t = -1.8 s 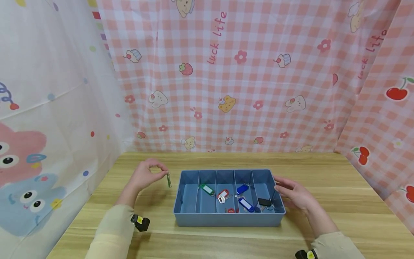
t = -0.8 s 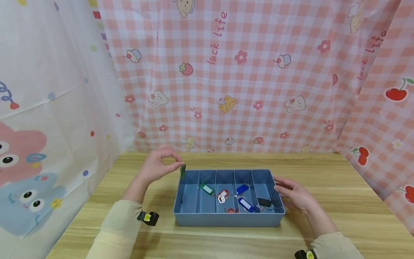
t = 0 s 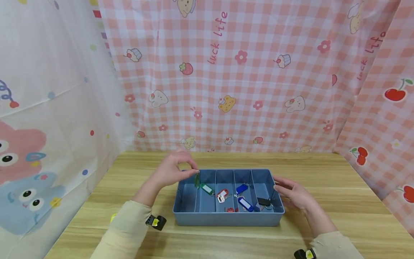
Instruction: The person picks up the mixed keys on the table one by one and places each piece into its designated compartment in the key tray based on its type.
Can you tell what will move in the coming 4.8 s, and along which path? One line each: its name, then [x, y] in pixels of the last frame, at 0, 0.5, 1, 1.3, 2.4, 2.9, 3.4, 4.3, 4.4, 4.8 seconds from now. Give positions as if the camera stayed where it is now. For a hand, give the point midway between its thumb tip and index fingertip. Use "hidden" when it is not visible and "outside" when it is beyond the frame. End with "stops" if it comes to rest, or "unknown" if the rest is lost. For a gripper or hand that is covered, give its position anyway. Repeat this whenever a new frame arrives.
key with green tag: [197, 181] [201, 185] [203, 190] [203, 190] [207, 201] stops
left hand: [197, 169] [202, 175] [204, 179] [204, 180] [194, 180] [175, 180] [158, 180] [133, 192] [131, 195] [126, 205]

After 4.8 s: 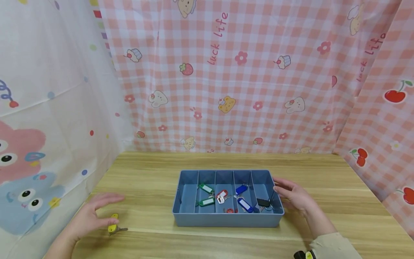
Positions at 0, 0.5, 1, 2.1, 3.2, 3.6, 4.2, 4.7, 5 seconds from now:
key with yellow tag: [113, 224] [113, 224] [113, 224] [114, 224] [127, 218] [138, 212] [151, 205] [161, 194] [164, 186]
left hand: [126, 206] [126, 216] [122, 221] [115, 222] [126, 217] [137, 209] [150, 196] [158, 185] [162, 176]

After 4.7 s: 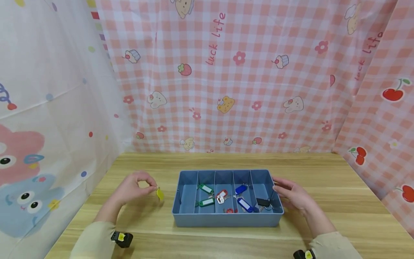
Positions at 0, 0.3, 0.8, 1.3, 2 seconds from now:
key with yellow tag: [160, 195] [164, 187] [172, 179] [180, 178] [186, 185]
left hand: [157, 185] [161, 177] [169, 169] [178, 168] [185, 175]

